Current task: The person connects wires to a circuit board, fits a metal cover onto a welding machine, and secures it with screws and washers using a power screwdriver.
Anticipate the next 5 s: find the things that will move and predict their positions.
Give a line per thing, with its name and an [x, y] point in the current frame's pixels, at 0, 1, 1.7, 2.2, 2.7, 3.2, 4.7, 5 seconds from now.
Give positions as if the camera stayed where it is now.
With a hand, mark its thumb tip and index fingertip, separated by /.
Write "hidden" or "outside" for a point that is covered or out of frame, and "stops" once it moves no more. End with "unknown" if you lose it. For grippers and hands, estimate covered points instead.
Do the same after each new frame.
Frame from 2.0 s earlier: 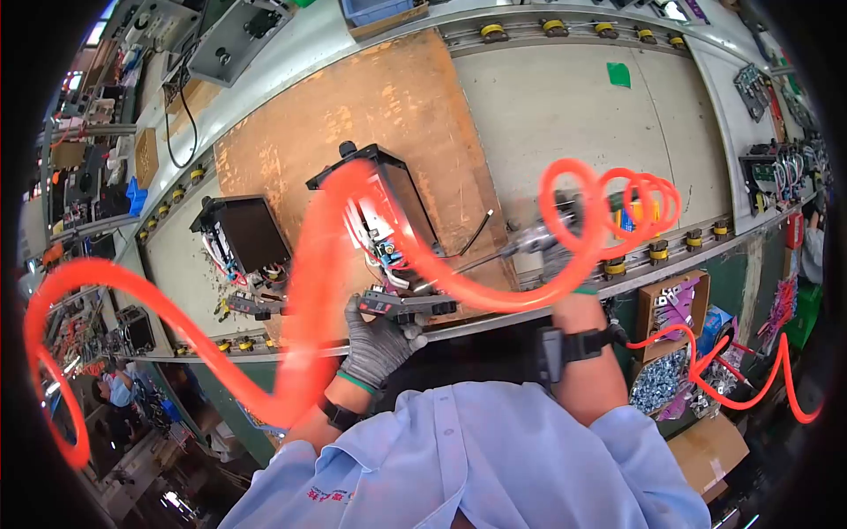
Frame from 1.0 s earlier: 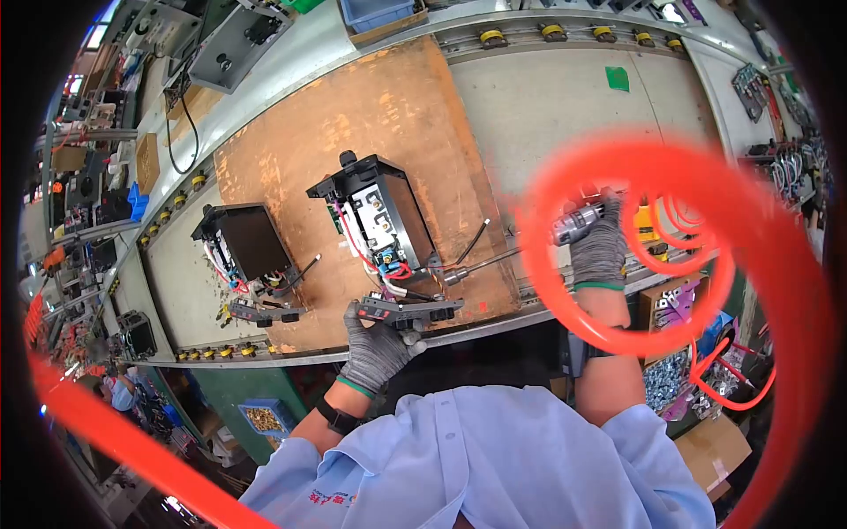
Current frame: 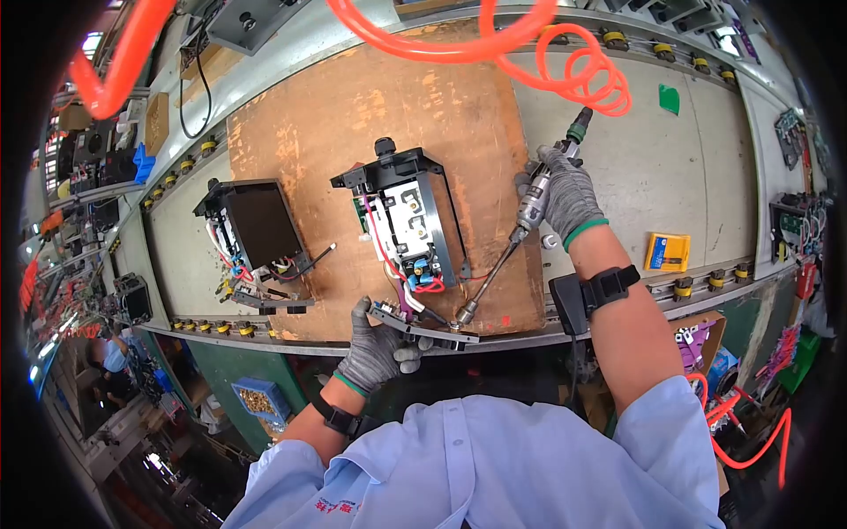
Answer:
pneumatic screwdriver with long socket bit: [536, 198] [513, 202] [558, 122] [49, 326] hidden hidden hidden hidden
left hand: [357, 296]/[422, 319] [366, 295]/[417, 316] [364, 314]/[410, 312] [328, 337]/[365, 331] [251, 395]/[261, 389] [263, 375]/[271, 367] [416, 348]/[405, 336] [355, 321]/[400, 342]
right hand: [538, 150]/[542, 153] [510, 156]/[520, 156] [511, 77]/[525, 70] [67, 358]/[55, 298] unknown

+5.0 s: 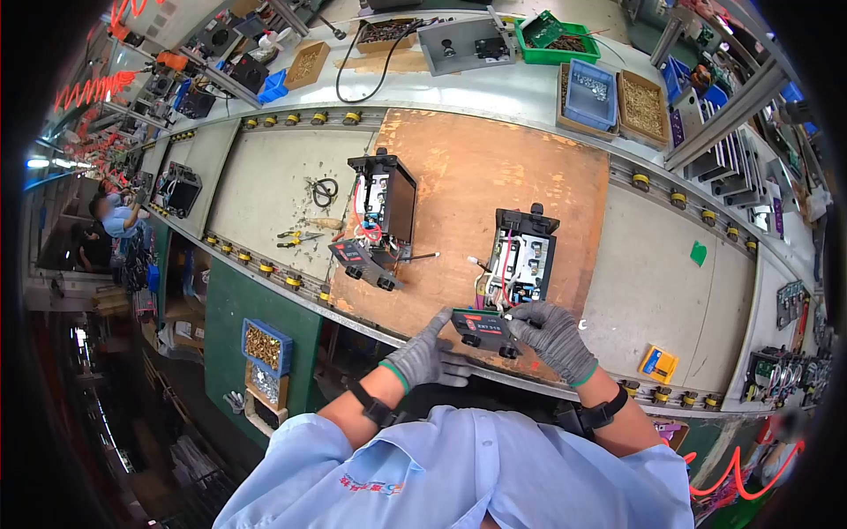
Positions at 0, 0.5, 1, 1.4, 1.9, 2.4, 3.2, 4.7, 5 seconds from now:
left hand: [452, 309]/[461, 345] [474, 324]/[464, 314] [465, 339]/[457, 314] [462, 345]/[455, 314] [459, 348]/[454, 315] [458, 349]/[454, 315] [465, 356]/[453, 318] [470, 351]/[462, 319] [466, 345]/[464, 317]
right hand: [514, 325]/[511, 318] [503, 328]/[499, 320] [477, 323]/[478, 315] [481, 334]/[483, 329] [482, 336]/[479, 328] [469, 334]/[472, 331] [470, 332]/[463, 319] [472, 336]/[470, 330] [517, 299]/[519, 292]

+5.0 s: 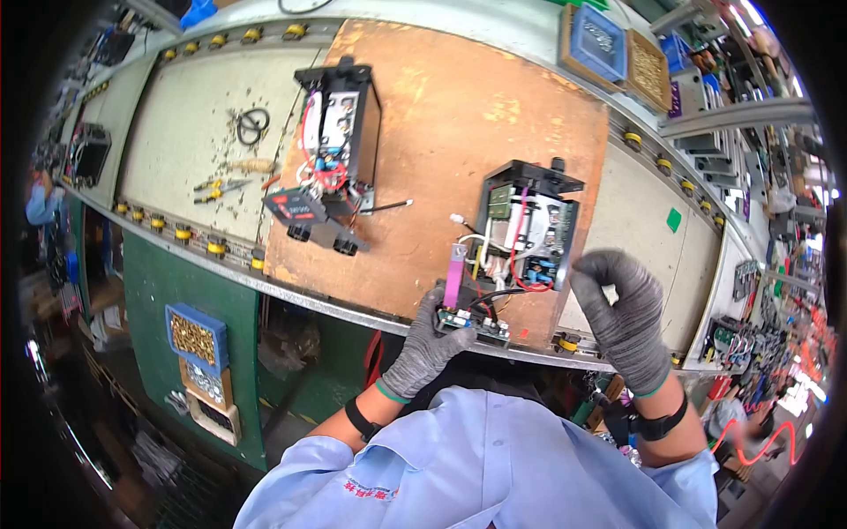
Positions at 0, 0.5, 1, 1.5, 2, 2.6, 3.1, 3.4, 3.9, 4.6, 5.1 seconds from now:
open black welding machine with front panel: [333, 152] [333, 152] [333, 152] [333, 152] [333, 152] [333, 152] [333, 152] [333, 152] [339, 151] [347, 157] [357, 157]
left hand: [475, 333]/[461, 292] [474, 328]/[460, 300] [474, 332]/[456, 308] [477, 327]/[456, 300] [479, 327]/[460, 301] [481, 319]/[462, 300] [483, 318]/[463, 301] [462, 331]/[437, 305] [276, 178]/[309, 213] [288, 194]/[330, 225] [323, 202]/[325, 195]
right hand: [567, 284]/[568, 274] [506, 319]/[512, 323] [535, 323]/[534, 345] [523, 310]/[519, 321] [521, 314]/[517, 318] [522, 316]/[515, 314] [512, 346]/[522, 323] [519, 352]/[530, 332] [390, 227]/[393, 215] [380, 231]/[383, 217] [375, 225]/[381, 212]

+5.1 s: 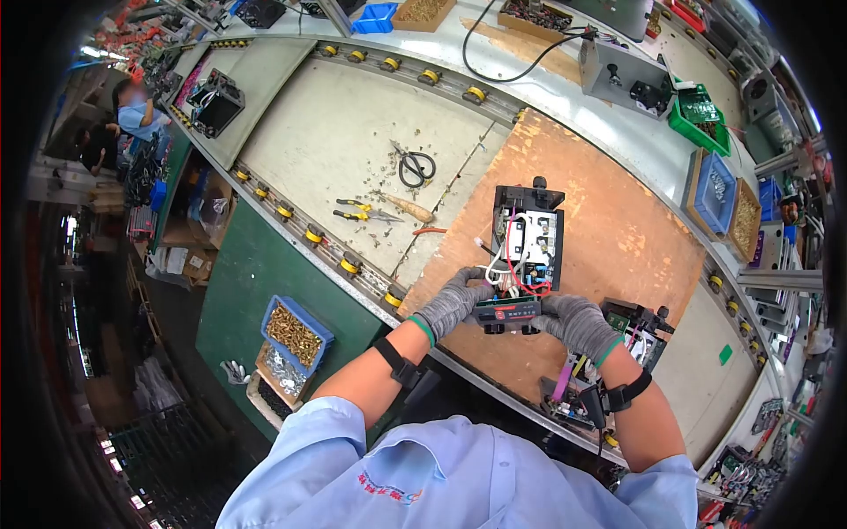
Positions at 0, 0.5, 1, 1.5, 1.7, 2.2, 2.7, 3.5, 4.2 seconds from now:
left hand: [495, 287]/[488, 275] [490, 293]/[462, 261] [512, 319]/[502, 295] [506, 291]/[496, 286] [485, 309]/[471, 301] [489, 315]/[490, 317] [487, 335]/[479, 317] stops
right hand: [534, 323]/[537, 311] [533, 334]/[534, 323] [542, 323]/[534, 293] [506, 304]/[504, 291] [504, 296]/[506, 285] [497, 292]/[493, 280] [496, 318]/[493, 306] [506, 320]/[506, 315] [506, 325]/[506, 321]

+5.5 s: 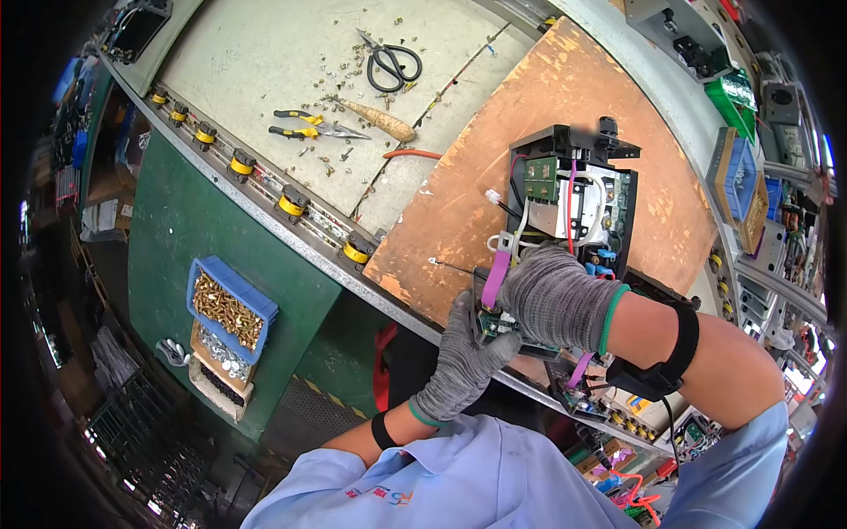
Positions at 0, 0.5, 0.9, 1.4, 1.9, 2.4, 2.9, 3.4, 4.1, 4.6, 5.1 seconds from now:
open black welding machine with front panel: [566, 231] [564, 226] [569, 229] [567, 225] [572, 228] [573, 233] [575, 230] [576, 232] [573, 230] [573, 227] [592, 244]
left hand: [516, 336]/[490, 294] [509, 319]/[484, 284] [512, 319]/[501, 300] [521, 316]/[502, 292] [524, 312]/[515, 302] [526, 315]/[518, 303] [533, 316]/[527, 301] [537, 315]/[531, 297] [505, 313]/[477, 285] [538, 299]/[498, 273] [514, 299]/[508, 288]
right hand: [539, 315]/[538, 307] [575, 345]/[573, 341] [545, 274]/[544, 282] [579, 321]/[575, 330] [574, 319]/[568, 315] [576, 323]/[568, 319] [579, 320]/[571, 320] [574, 326]/[574, 330] [563, 359]/[577, 336] [553, 355]/[565, 334] [571, 386]/[586, 358]

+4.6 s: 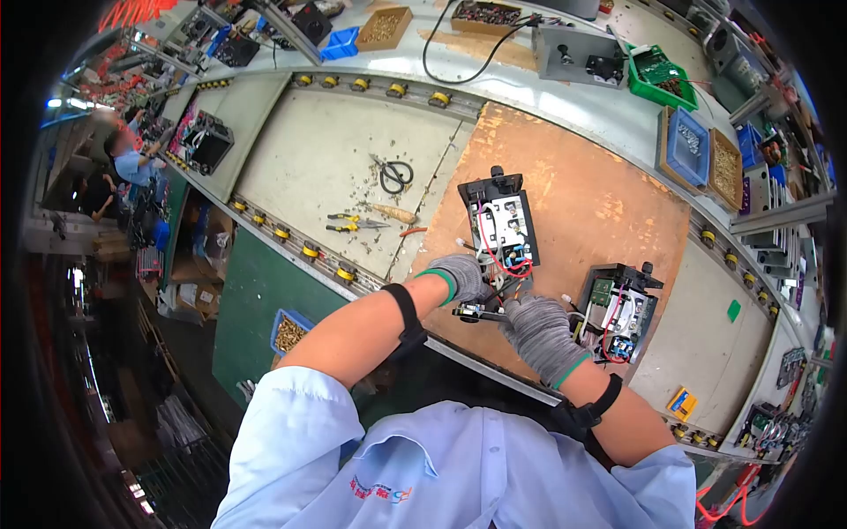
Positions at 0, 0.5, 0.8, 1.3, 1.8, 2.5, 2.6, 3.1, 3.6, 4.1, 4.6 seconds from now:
open black welding machine with front panel: [499, 241] [506, 245] [514, 248] [496, 242] [492, 263] [458, 305] [450, 336] [452, 300] [456, 307] [475, 296] [454, 325]
left hand: [493, 296]/[467, 286] [476, 299]/[472, 293] [492, 295]/[486, 293] [470, 331]/[459, 301] [476, 319]/[466, 300] [436, 356]/[430, 334] [429, 381]/[424, 354] [440, 328]/[442, 286] [441, 322]/[437, 302] [451, 401]/[445, 372] [439, 356]/[432, 333]
right hand: [506, 329]/[513, 313] [516, 343]/[524, 322] [576, 414]/[586, 398] [581, 381]/[594, 379] [522, 373]/[524, 356] [483, 331]/[487, 322] [489, 350]/[489, 344] [485, 304]/[494, 284] [483, 321]/[492, 303] [533, 310]/[526, 288] [523, 313]/[513, 294]

